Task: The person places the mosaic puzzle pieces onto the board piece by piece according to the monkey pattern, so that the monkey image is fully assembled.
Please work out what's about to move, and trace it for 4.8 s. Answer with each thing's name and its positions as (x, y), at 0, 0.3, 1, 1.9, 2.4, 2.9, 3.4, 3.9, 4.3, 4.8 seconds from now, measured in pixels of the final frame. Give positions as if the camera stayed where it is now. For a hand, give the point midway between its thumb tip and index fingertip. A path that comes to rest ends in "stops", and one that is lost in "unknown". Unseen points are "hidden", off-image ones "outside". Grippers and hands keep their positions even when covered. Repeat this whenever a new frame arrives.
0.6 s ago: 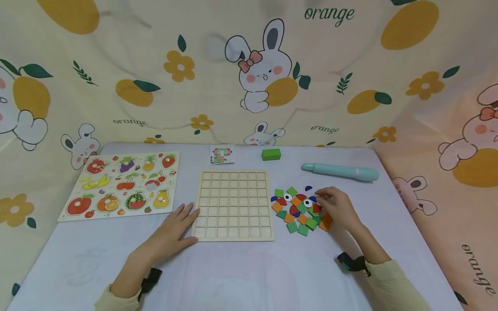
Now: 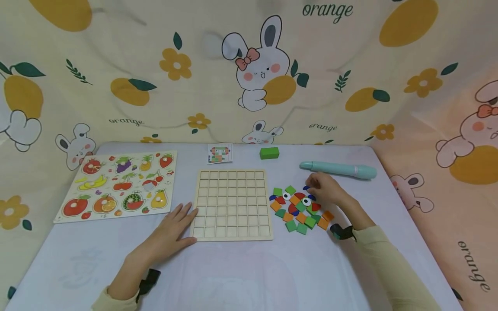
blue semicircle piece: (306, 187) (306, 188) (266, 186) (260, 194) stops
red quarter-circle piece: (300, 196) (300, 196) (300, 196) (300, 196) (300, 196) (300, 196) (300, 196) (300, 196) (299, 197) (287, 179)
right hand: (311, 187) (309, 189) (273, 183) (262, 188) (263, 189) (296, 192) (288, 197) (302, 195) (303, 197) (287, 181)

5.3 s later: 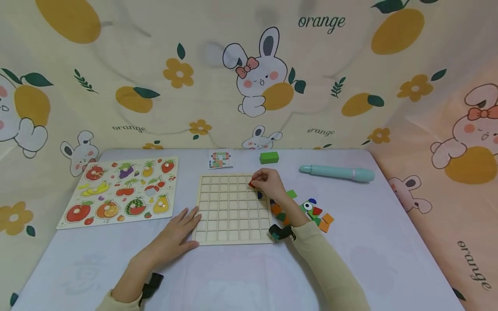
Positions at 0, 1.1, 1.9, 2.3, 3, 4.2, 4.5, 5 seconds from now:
orange square piece: (328, 219) (328, 219) (328, 219) (328, 219) (329, 221) (253, 192) stops
right hand: (257, 181) (254, 184) (310, 197) (332, 217) (332, 220) (256, 190) stops

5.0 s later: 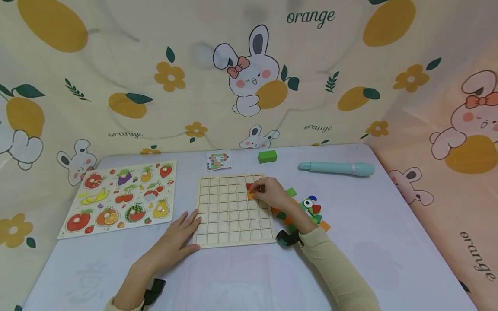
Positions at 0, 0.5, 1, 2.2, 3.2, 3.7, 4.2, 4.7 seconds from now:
red quarter-circle piece: (317, 209) (317, 208) (317, 207) (258, 202) (252, 202) stops
right hand: (256, 193) (299, 194) (320, 206) (264, 199) (256, 202) (255, 204) (255, 204) (274, 196)

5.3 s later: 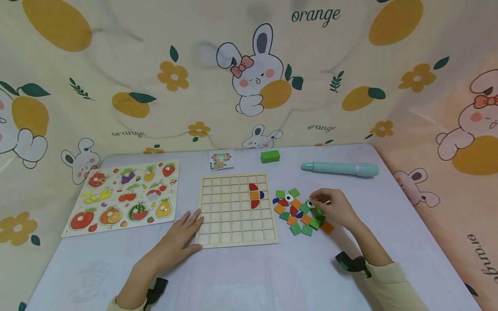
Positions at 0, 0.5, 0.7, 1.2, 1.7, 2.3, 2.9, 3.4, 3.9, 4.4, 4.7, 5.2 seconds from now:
dark green square piece: (296, 229) (296, 229) (296, 229) (297, 228) (295, 228) (251, 202) (245, 205) stops
round white eye piece: (311, 204) (311, 204) (311, 204) (311, 204) (311, 204) (311, 204) (311, 204) (311, 204) (311, 204) (311, 204) (312, 204) (308, 193)
right hand: (316, 200) (306, 224) (301, 227) (297, 230) (294, 231) (254, 201) (248, 203) (248, 204) (270, 199) (315, 202) (314, 203) (309, 194)

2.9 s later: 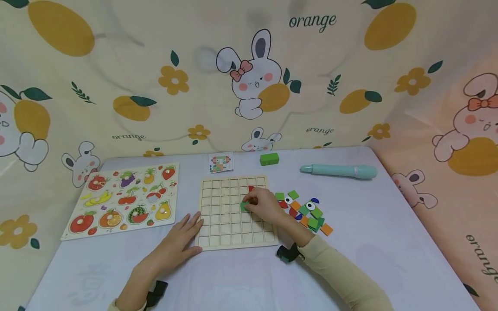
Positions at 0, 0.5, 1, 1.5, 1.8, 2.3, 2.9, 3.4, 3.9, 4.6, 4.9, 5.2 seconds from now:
round white eye piece: (310, 206) (310, 206) (310, 206) (310, 206) (311, 205) (307, 195) (249, 196) (244, 198) stops
right hand: (248, 205) (247, 206) (269, 201) (314, 204) (313, 205) (307, 196) (254, 193) (248, 194) (247, 197) (254, 190) (287, 186) (301, 187)

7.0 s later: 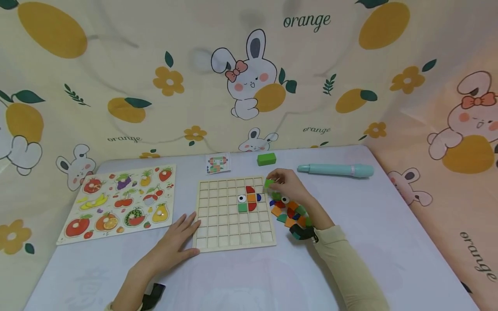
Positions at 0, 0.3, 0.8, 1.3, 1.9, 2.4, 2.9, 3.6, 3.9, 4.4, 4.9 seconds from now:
light green square piece: (269, 184) (244, 188) (241, 188) (241, 190) (241, 191) (241, 191) (241, 191) (241, 191) (241, 191) (241, 191) hidden
light green square piece: (315, 212) (315, 212) (315, 212) (315, 212) (315, 212) (315, 213) (315, 213) (316, 217) (317, 215) (256, 194) (232, 191)
right hand: (273, 183) (249, 186) (246, 185) (245, 188) (249, 185) (300, 200) (320, 212) (317, 217) (317, 214) (259, 193) (236, 188)

